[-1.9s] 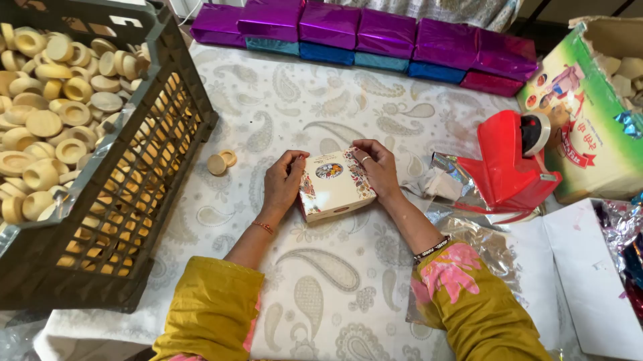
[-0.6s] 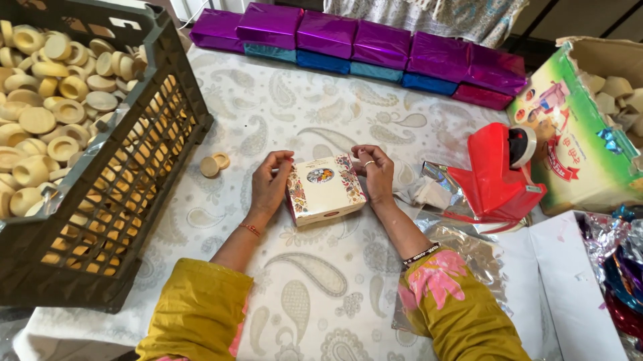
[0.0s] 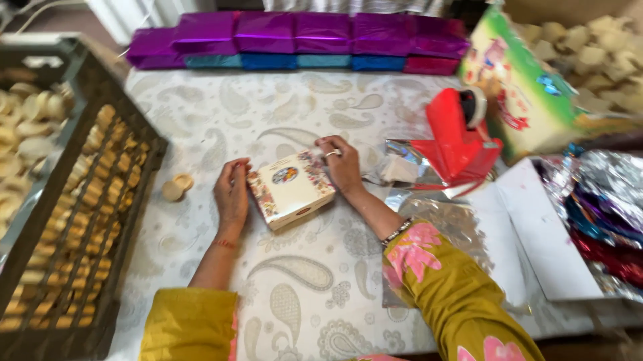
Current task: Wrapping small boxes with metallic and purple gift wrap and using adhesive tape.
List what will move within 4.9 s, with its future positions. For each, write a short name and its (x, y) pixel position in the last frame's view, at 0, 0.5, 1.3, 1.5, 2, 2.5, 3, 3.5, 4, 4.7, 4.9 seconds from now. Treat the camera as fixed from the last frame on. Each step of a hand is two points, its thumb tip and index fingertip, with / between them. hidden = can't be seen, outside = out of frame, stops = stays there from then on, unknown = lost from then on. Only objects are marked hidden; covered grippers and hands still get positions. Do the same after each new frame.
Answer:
purple and silver foil sheet: (434, 226) (434, 226) (434, 226) (434, 226) (434, 226) (434, 226) (430, 222) (451, 212) (449, 214) (443, 225) (443, 226)
crumpled beige cloth: (395, 169) (395, 169) (395, 169) (372, 178) (318, 109) stops
left hand: (239, 165)/(247, 161) (238, 163)/(246, 160) (238, 161)/(244, 158) (241, 164)/(246, 159) (246, 163)/(252, 159) (244, 161)/(250, 158) (243, 162)/(248, 156) (345, 191)/(352, 180) (403, 193)/(406, 216) (407, 211)/(402, 222) (408, 211)/(403, 223)
right hand: (323, 143)/(318, 145) (362, 109)/(353, 113) (404, 197)/(408, 186) (374, 184)/(381, 147) (337, 138)/(334, 125) (403, 274)/(411, 253) (425, 247)/(423, 247) (463, 220)/(459, 225) (440, 241)/(440, 241) (456, 159)/(519, 133) (461, 161)/(515, 138)

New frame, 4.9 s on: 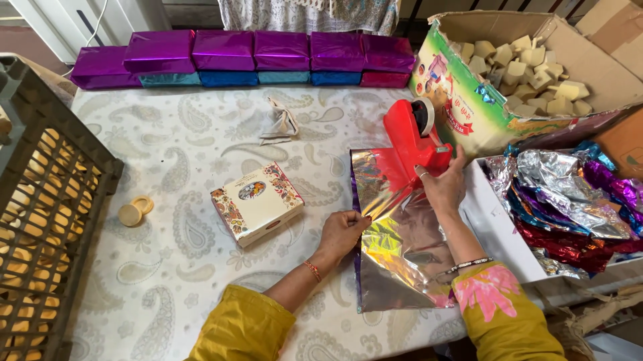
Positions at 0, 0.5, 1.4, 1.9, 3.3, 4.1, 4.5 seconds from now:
small cream floral box: (257, 204) (257, 204) (257, 204) (257, 204) (253, 192) (313, 145) (310, 143)
purple and silver foil sheet: (402, 231) (400, 237) (339, 268) (297, 279) (158, 202) (224, 228) (236, 246)
left hand: (370, 219)/(366, 231) (369, 217)/(363, 228) (303, 251)/(322, 251) (230, 257)/(243, 249) (134, 216)/(133, 222) (172, 211)/(174, 219) (192, 215)/(189, 226)
right hand: (416, 168)/(461, 145) (419, 170)/(458, 149) (418, 170)/(456, 149) (420, 167)/(466, 149) (246, 227)/(239, 177) (306, 158)/(298, 128) (290, 173)/(297, 131)

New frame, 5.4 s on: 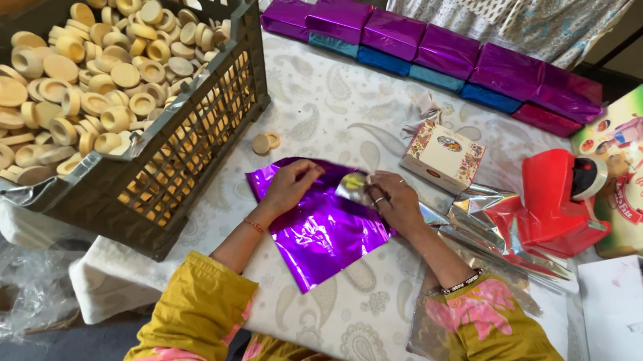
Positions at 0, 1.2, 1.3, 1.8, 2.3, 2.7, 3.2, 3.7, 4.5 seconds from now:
purple and silver foil sheet: (320, 219) (336, 196) (355, 206) (348, 194) (354, 195) (356, 196) stops
pair of round wooden discs: (265, 142) (265, 142) (265, 142) (265, 142) (265, 142) (246, 110) (209, 50) hidden hidden
left hand: (317, 167)/(320, 175) (271, 149)/(289, 148) (253, 141)/(286, 140) (309, 185)/(298, 141) (270, 155)/(269, 133) (282, 154)/(289, 149) (203, 67)/(213, 45) (222, 73)/(211, 42) (359, 192)/(364, 174)
right hand: (371, 191)/(369, 182) (339, 245)/(343, 234) (328, 250)/(336, 216) (350, 226)/(351, 197) (353, 219)/(357, 191) (355, 215)/(359, 188) (355, 214)/(358, 189) (357, 214)/(361, 188) (380, 192)/(381, 180)

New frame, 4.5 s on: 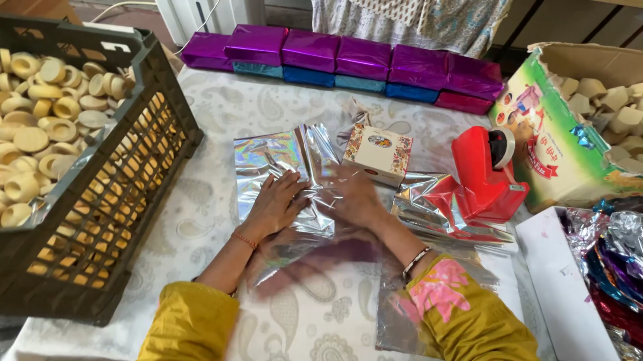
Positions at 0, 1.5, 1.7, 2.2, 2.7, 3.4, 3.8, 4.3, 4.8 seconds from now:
small cream floral box: (378, 154) (377, 153) (376, 152) (363, 156) (356, 156) (373, 143) (369, 139) (340, 155) (338, 160)
purple and silver foil sheet: (299, 201) (305, 197) (306, 196) (306, 198) (307, 199) (307, 203) (318, 200) (313, 201) (313, 201)
left hand: (304, 200)/(307, 183) (321, 173)/(318, 160) (323, 174)/(320, 154) (330, 183)/(326, 159) (326, 176)/(320, 160) (325, 189)/(308, 167) (330, 177)/(318, 157) (309, 153)/(316, 151) (312, 176)/(306, 143)
right hand: (323, 196)/(321, 184) (396, 148)/(416, 135) (397, 148)/(409, 135) (385, 152)/(390, 141) (387, 153)/(391, 147) (399, 143)/(392, 144) (396, 142)/(389, 140) (368, 159)/(368, 135) (355, 177)/(361, 144)

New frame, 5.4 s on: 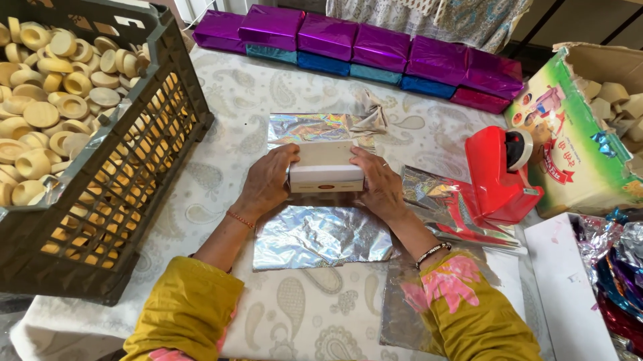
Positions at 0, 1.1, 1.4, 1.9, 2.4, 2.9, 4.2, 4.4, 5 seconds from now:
purple and silver foil sheet: (323, 195) (323, 195) (323, 195) (323, 195) (323, 195) (324, 189) (320, 164) (320, 162) (321, 158)
left hand: (288, 175)/(294, 158) (283, 178)/(297, 163) (285, 176)/(297, 165) (290, 177)/(297, 167) (340, 235)/(326, 217) (329, 245)/(327, 243) (312, 193)/(324, 184) (322, 179)/(319, 178) (323, 164)/(312, 159)
right hand: (354, 183)/(354, 160) (365, 189)/(348, 166) (365, 188)/(346, 169) (355, 184)/(347, 174) (351, 186)/(348, 175) (352, 186)/(347, 177) (362, 181)/(348, 174) (364, 179)/(348, 173) (361, 183)/(348, 163)

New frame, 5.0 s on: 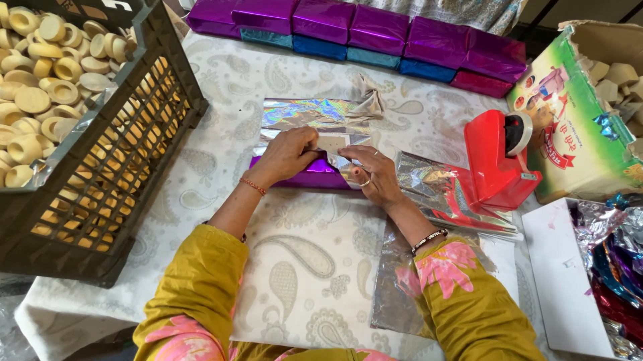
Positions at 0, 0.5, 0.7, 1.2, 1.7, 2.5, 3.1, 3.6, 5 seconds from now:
purple and silver foil sheet: (315, 147) (314, 149) (314, 151) (317, 152) (316, 154) (313, 156) (313, 154) (317, 156) (314, 165)
left hand: (318, 153)/(306, 148) (319, 159)/(309, 154) (320, 159)/(308, 155) (321, 160)/(308, 154) (318, 154)/(314, 147) (305, 124)/(311, 120) (308, 128)/(310, 102) (315, 119)/(314, 112) (318, 188)/(323, 164)
right hand: (353, 172)/(342, 152) (339, 179)/(342, 149) (339, 177)/(344, 144) (373, 144)/(379, 129) (331, 177)/(329, 160) (329, 175)/(328, 156) (330, 175)/(328, 155) (330, 176)/(329, 154) (347, 171)/(365, 142)

